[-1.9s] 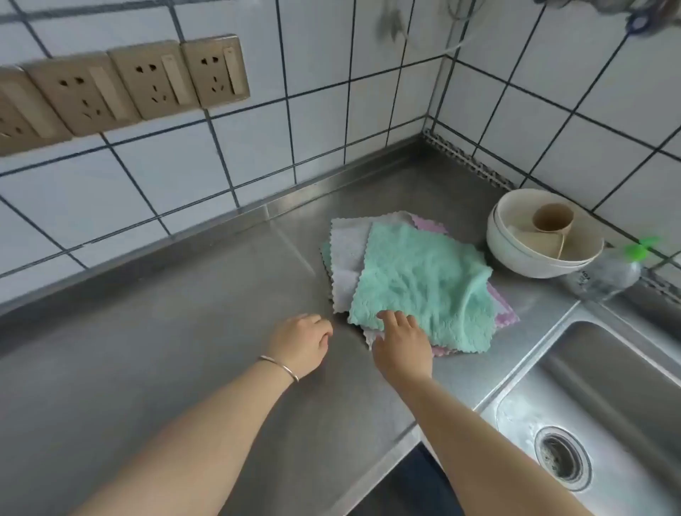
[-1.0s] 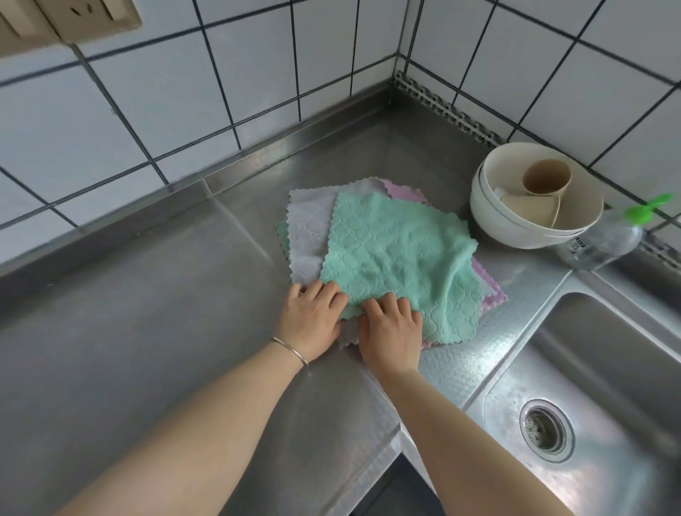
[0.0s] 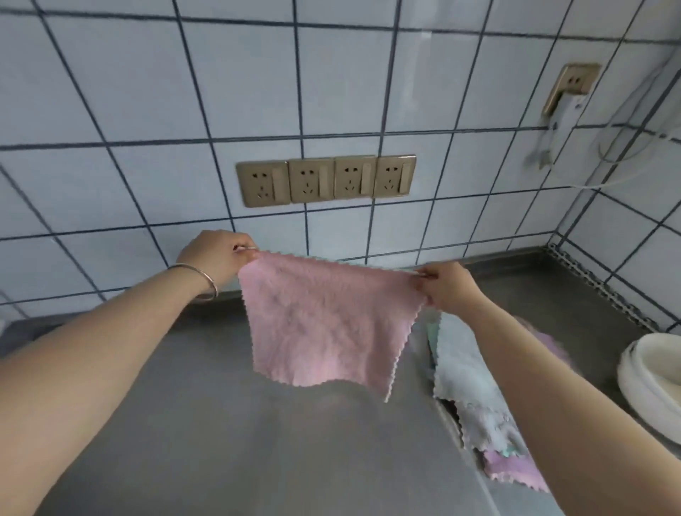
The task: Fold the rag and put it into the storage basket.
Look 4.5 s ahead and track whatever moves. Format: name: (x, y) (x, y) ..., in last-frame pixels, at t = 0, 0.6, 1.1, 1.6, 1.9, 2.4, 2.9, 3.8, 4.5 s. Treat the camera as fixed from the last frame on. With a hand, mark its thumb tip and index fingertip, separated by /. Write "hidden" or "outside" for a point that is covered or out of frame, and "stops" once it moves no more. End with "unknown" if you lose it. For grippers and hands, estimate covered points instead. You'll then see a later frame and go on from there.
green and pink rag: (330, 317) (251, 399) (268, 437) (271, 439) (270, 431) (267, 431) (268, 455) (281, 482) (290, 477)
left hand: (258, 248)/(259, 255) (168, 504)/(166, 482) (187, 416)/(187, 422) (195, 384)/(195, 388) (208, 424)/(206, 416) outside outside (202, 452)/(200, 460) (234, 470)/(237, 442)
right hand: (417, 277)/(415, 286) (335, 425)/(326, 429) (333, 395)/(337, 401) (342, 377)/(340, 386) (311, 422)/(311, 413) outside/(320, 505) (347, 500)/(341, 498) (347, 428)/(352, 440) (351, 431)/(372, 428)

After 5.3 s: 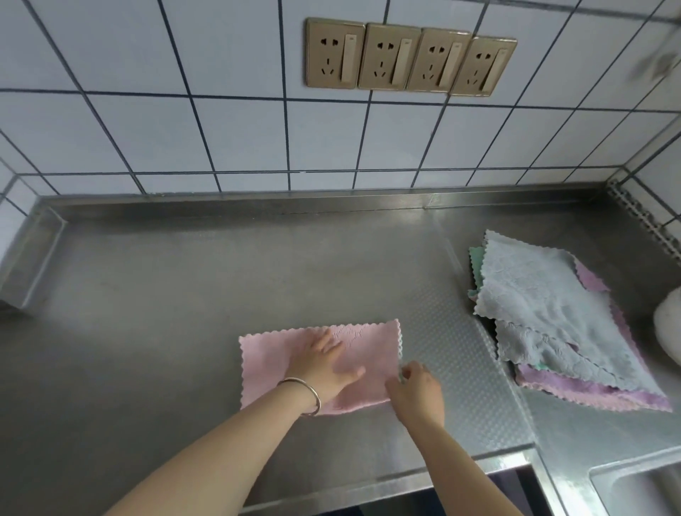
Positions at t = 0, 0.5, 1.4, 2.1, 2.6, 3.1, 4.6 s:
green and pink rag: (335, 365) (290, 360) (285, 370) (286, 370) (293, 362) (366, 355) hidden
left hand: (363, 367)/(342, 335) (276, 332)/(281, 342) (256, 367)/(232, 339) (254, 369)/(233, 357) (272, 365)/(261, 377) (357, 348)/(351, 360) unknown
right hand: (395, 383)/(399, 384) (312, 402)/(308, 354) (305, 416)/(303, 378) (316, 362)/(316, 332) (325, 370)/(324, 367) (401, 361)/(395, 376) unknown

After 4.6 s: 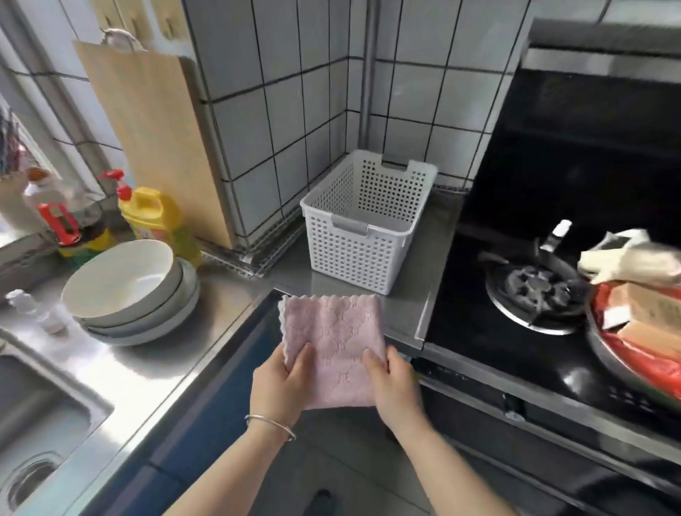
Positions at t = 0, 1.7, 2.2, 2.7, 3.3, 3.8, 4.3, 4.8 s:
green and pink rag: (333, 350) hidden hidden (372, 215) (372, 215) (373, 218) (345, 252) (215, 373)
white perforated storage basket: (369, 220) (369, 220) (369, 220) (369, 220) (369, 220) (368, 221) (327, 263) (174, 425)

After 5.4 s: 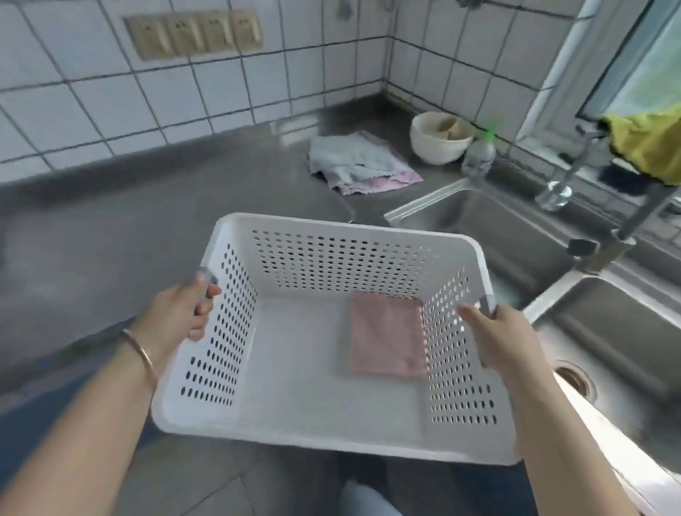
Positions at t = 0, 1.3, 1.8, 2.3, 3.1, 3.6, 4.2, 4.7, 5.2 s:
green and pink rag: (388, 335) (115, 177) (88, 171) (88, 173) hidden hidden hidden (91, 150) (91, 150)
grey and purple rag: (356, 155) (356, 155) (356, 155) (356, 155) (356, 155) (352, 164) (298, 144) (211, 144) (168, 102)
white perforated storage basket: (338, 335) (90, 205) (65, 198) (63, 201) hidden hidden (19, 208) stops
left hand: (212, 272)/(221, 293) outside outside outside (288, 148)/(293, 151) (324, 166)/(328, 160) (273, 88)/(277, 87) (189, 67)/(183, 73) (101, 42)/(97, 49)
right hand: (463, 306)/(475, 330) (134, 127)/(137, 133) (101, 120)/(107, 129) (97, 117)/(112, 132) (328, 165)/(327, 167) (344, 151)/(344, 158) (293, 105)/(298, 114) (223, 101)/(232, 104) (204, 56)/(208, 59)

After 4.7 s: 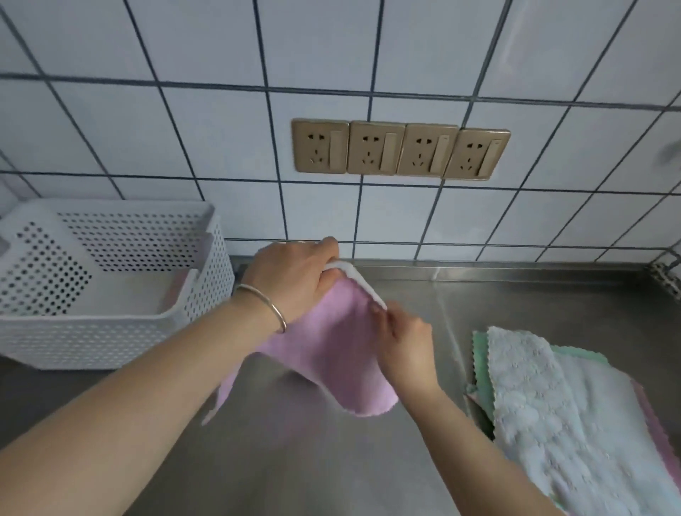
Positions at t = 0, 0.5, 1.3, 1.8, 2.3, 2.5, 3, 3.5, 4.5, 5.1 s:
grey and purple rag: (330, 343) (287, 263) (329, 407) (329, 410) (330, 399) (330, 399) (329, 398) (334, 426) (336, 400) (335, 395)
left hand: (344, 258)/(332, 251) (217, 190)/(213, 192) (269, 508)/(269, 477) (268, 334)/(268, 349) (282, 388)/(281, 386) (291, 481)/(284, 470) (241, 486)/(258, 471) (240, 465)/(238, 474) (261, 363)/(256, 363) (326, 395)/(323, 369)
right hand: (378, 305)/(390, 334) (382, 223)/(387, 227) (369, 492)/(381, 470) (400, 355)/(402, 367) (369, 408)/(368, 395) (362, 504)/(359, 478) (412, 495)/(394, 477) (423, 467)/(433, 488) (400, 363)/(405, 368) (401, 384)/(417, 388)

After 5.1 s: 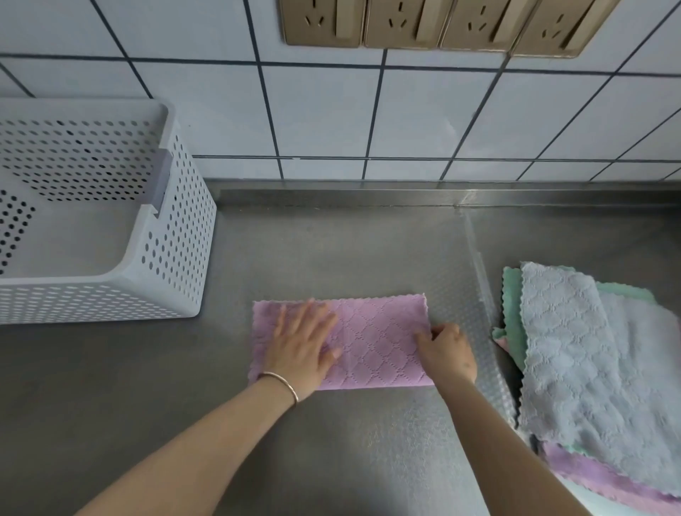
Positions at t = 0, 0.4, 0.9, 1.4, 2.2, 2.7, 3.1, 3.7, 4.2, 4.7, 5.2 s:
grey and purple rag: (346, 342) (347, 343) (311, 332) (297, 343) (298, 345) (300, 343) (301, 354) (232, 321) outside (20, 210) (55, 238)
left hand: (337, 348)/(331, 315) (366, 383)/(360, 314) (315, 309)/(317, 330) (276, 331)/(260, 313) (285, 337)/(273, 307) (299, 347)/(285, 305) (263, 362)/(253, 367) (154, 348)/(113, 361) outside unknown
right hand: (421, 330)/(437, 333) (417, 357)/(419, 353) (308, 365)/(310, 339) (316, 385)/(309, 335) (303, 362)/(309, 324) (304, 353)/(317, 312) (329, 371)/(330, 374) (275, 339)/(283, 348) outside/(11, 175) unknown

